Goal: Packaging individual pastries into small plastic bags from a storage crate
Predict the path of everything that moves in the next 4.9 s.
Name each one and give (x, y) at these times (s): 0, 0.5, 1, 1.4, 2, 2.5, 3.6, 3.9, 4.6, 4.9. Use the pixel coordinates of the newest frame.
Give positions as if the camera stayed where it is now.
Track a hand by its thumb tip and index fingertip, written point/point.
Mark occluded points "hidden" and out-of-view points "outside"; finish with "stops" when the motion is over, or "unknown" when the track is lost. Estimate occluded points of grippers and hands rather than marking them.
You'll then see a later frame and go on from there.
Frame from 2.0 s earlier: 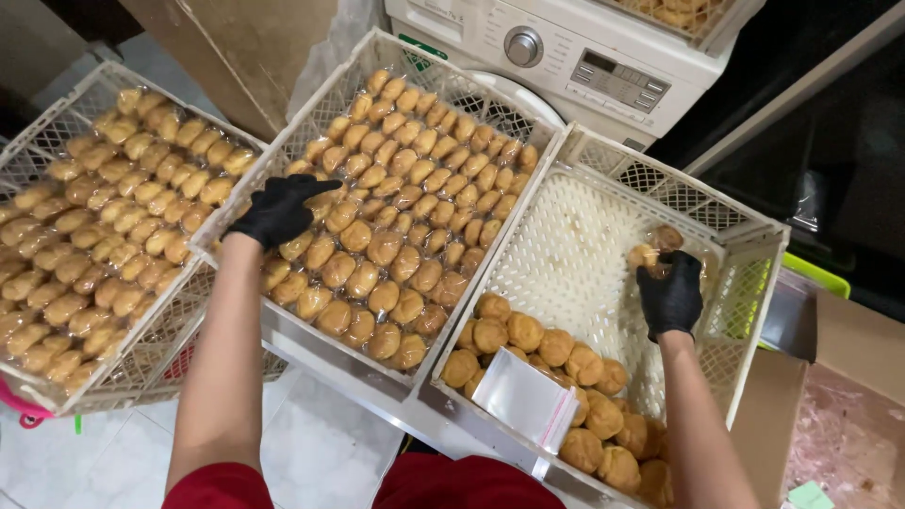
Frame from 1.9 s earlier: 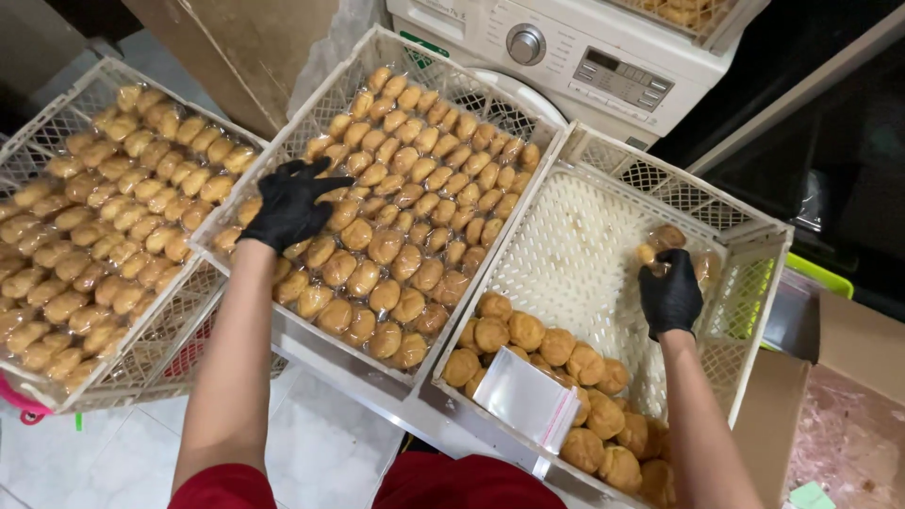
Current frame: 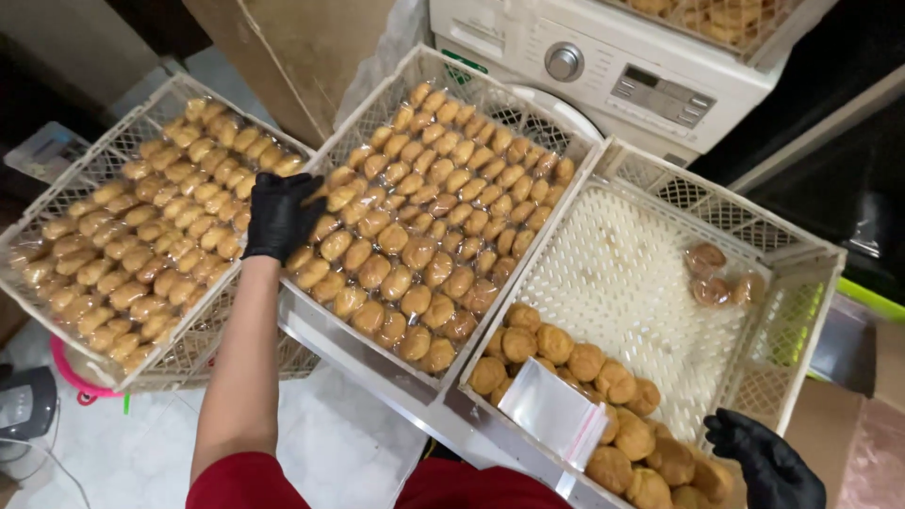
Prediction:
wrapped golden pastry: (704, 259) (704, 259) (704, 259) (704, 259) (706, 236) (521, 227) (514, 267) (528, 271) stops
wrapped golden pastry: (710, 290) (710, 290) (710, 290) (710, 290) (710, 290) (710, 290) (710, 290) (710, 290) (713, 287) (566, 218)
left hand: (330, 201)/(326, 178) (324, 179)/(321, 180) (342, 196)/(340, 163) (662, 283)/(693, 228) (697, 235)/(701, 230) (513, 247)/(527, 208) (493, 277)/(516, 253) (618, 238)/(627, 228) (715, 303)/(711, 264) (570, 237)/(594, 186)

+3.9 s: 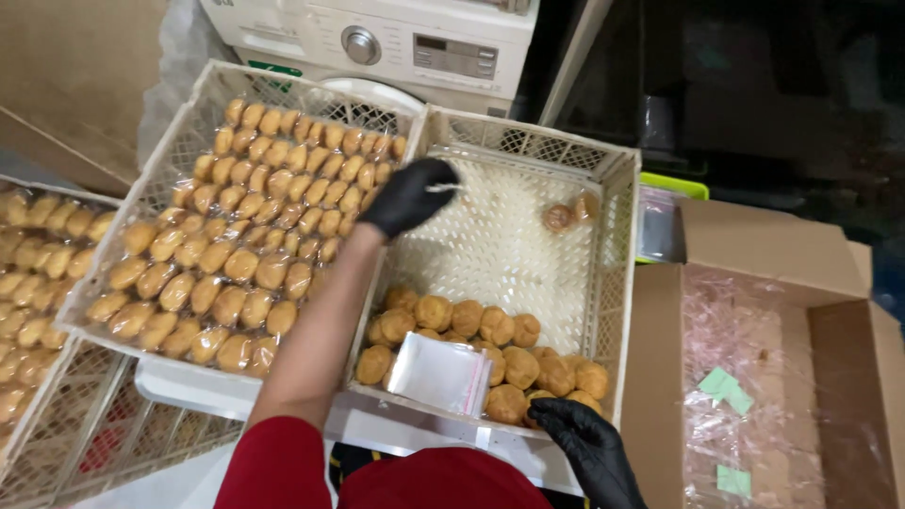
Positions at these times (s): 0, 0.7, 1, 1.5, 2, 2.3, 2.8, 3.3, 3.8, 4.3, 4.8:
wrapped golden pastry: (557, 218) (552, 214) (389, 194) (330, 244) (337, 254) stops
wrapped golden pastry: (584, 208) (584, 208) (584, 208) (584, 208) (584, 208) (584, 208) (545, 209) (505, 211) (314, 224) (312, 221) (306, 236)
left hand: (455, 197)/(460, 186) (558, 228)/(547, 194) (404, 211)/(406, 157) (338, 252)/(347, 221) (334, 269)/(342, 237) (357, 243)/(369, 205) (585, 253)/(594, 212) (522, 211)/(517, 184) (323, 225)/(315, 202) (324, 230)/(320, 214) (297, 252)/(317, 212)
right hand: (546, 422)/(536, 405) (566, 428)/(560, 409) (544, 422)/(535, 400) (532, 418)/(520, 399) (541, 412)/(528, 396) (546, 411)/(530, 397) (562, 429)/(555, 414) (563, 422)/(557, 404) (530, 418)/(516, 397) (530, 417)/(519, 398) (537, 417)/(524, 397)

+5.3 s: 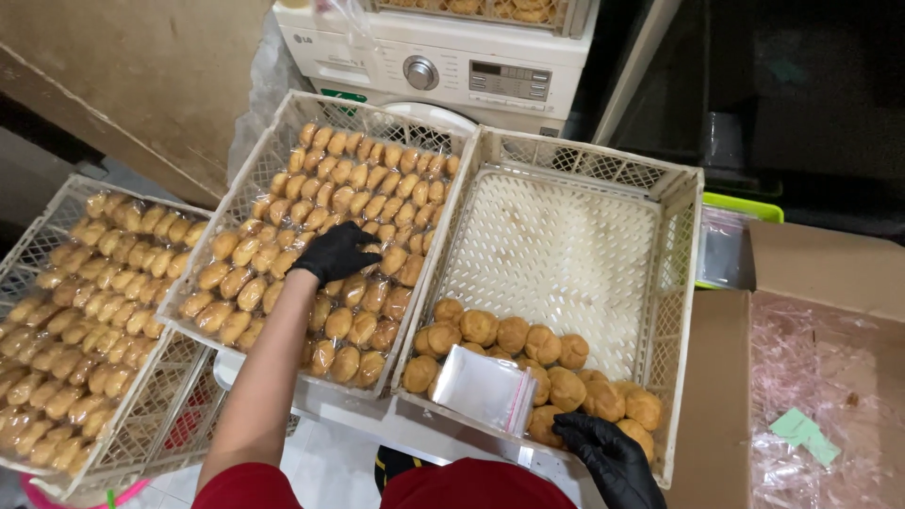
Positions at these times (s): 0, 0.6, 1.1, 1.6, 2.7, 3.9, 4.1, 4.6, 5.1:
round golden pastry: (573, 352) (573, 352) (573, 352) (573, 352) (573, 353) (559, 376) (555, 379) (547, 388) (541, 397)
small clear plastic bag: hidden hidden (487, 391) (490, 389) (498, 359) (523, 378) (526, 383) (532, 391) (533, 399)
left hand: (379, 257)/(380, 239) (391, 278)/(397, 254) (489, 360)/(500, 297) (491, 361)/(506, 359) (515, 364)/(519, 340) (550, 395)/(548, 352) (551, 404)/(548, 358) (549, 410)/(549, 368) (552, 419)/(556, 372)
right hand: (574, 441)/(563, 420) (584, 440)/(567, 421) (553, 449)/(600, 387) (519, 411)/(518, 399) (571, 337)/(590, 308) (579, 402)/(584, 374) (579, 399)/(583, 371) (569, 410)/(569, 386) (564, 411)/(563, 391)

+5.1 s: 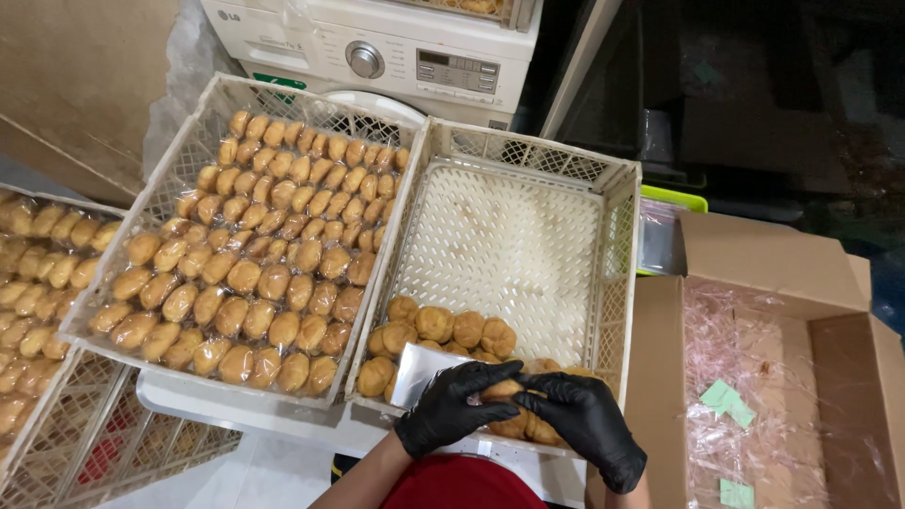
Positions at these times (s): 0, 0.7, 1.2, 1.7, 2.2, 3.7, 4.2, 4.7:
round golden pastry: (502, 390) (496, 393) (513, 414) (522, 421) (531, 426) (512, 382) (511, 388) (501, 438)
small clear plastic bag: (495, 393) (492, 396) (512, 414) (522, 420) (533, 421) (516, 378) (510, 388) (503, 438)
left hand: (513, 411)/(516, 364) (509, 409)/(514, 376) (526, 406)/(531, 367) (533, 409)/(536, 377) (543, 419)/(552, 379) (498, 375)/(517, 340) (500, 374)/(521, 357) (499, 417)/(512, 394)
right hand: (524, 402)/(522, 381) (525, 403)/(509, 392) (531, 376)/(534, 369) (538, 376)/(542, 380) (565, 390)/(570, 376) (747, 403)/(733, 410) (528, 393)/(540, 373) (539, 409)/(536, 382)

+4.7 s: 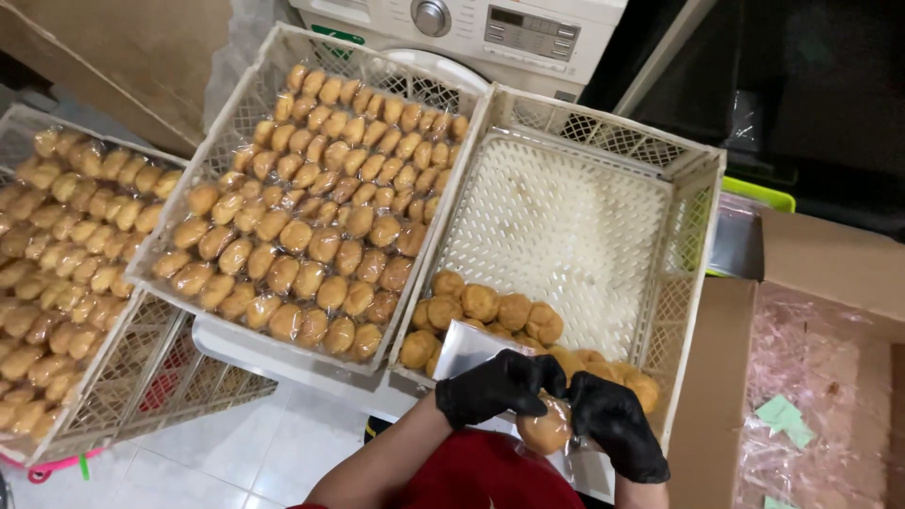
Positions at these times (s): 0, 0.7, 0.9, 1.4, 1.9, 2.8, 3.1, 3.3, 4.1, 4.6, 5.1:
round golden pastry: (543, 424) (352, 203) (344, 196) (352, 201) (347, 205) (348, 196) (347, 199) (346, 201) (343, 211) stops
small clear plastic bag: (544, 424) (352, 203) (344, 196) (352, 201) (347, 205) (348, 196) (347, 199) (346, 201) (343, 211) stops
left hand: (546, 405)/(561, 384) (379, 204)/(365, 177) (367, 203)/(354, 191) (376, 212)/(364, 187) (363, 213)/(360, 191) (352, 207)/(366, 190) (391, 226)/(396, 212) (394, 224)/(399, 204) (598, 386)/(582, 390) (601, 417)/(590, 416) (497, 339)/(511, 236)
right hand: (579, 398)/(578, 370) (600, 363)/(598, 340) (606, 366)/(600, 346) (618, 370)/(610, 354) (621, 373)/(614, 358) (624, 375)/(616, 361) (625, 381)/(617, 365) (619, 379)/(612, 364) (618, 291)/(604, 281) (621, 294)/(635, 264) (602, 344)/(596, 346)

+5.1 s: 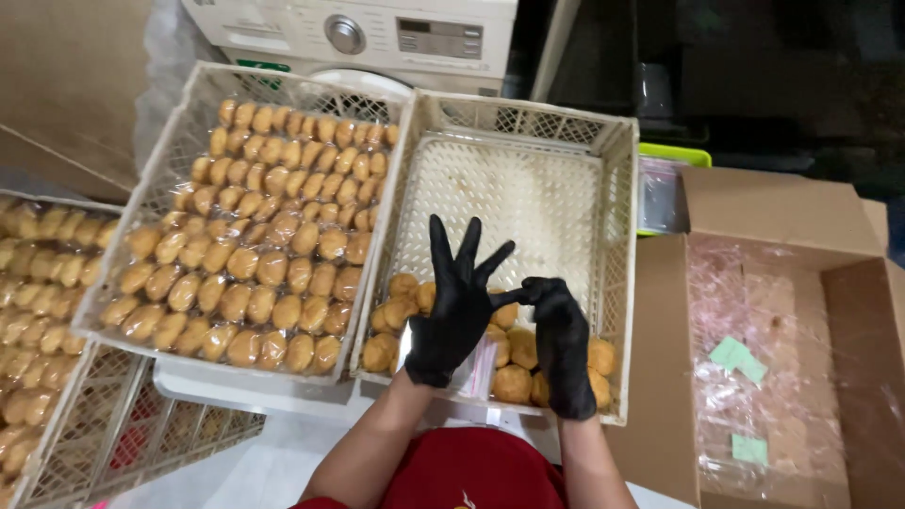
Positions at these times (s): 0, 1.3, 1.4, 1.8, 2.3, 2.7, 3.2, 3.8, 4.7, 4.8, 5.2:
round golden pastry: (502, 311) (502, 311) (502, 311) (502, 311) (502, 311) (502, 311) (500, 303) (524, 307) (510, 338) (515, 342) (513, 361)
small clear plastic bag: (470, 368) (470, 368) (470, 368) (470, 368) (470, 368) (439, 339) (423, 283) (439, 281) (490, 323) (505, 328) (543, 337)
left hand: (433, 315)/(441, 222) (415, 260)/(400, 211) (392, 270)/(385, 222) (465, 279)/(457, 256) (452, 335)/(450, 323) (445, 334)/(452, 325) (443, 311)/(441, 293) (493, 327)/(495, 311) (511, 363)/(505, 318) (513, 368)/(508, 320) (523, 371)/(525, 336)
right hand: (539, 307)/(535, 310) (442, 373)/(441, 375) (439, 380)/(437, 382) (428, 368)/(435, 371) (500, 345)/(503, 340) (474, 371)/(470, 361) (496, 306)/(508, 299) (522, 301)/(539, 286) (534, 349)/(525, 321) (537, 346)/(531, 320) (536, 367)/(532, 349)

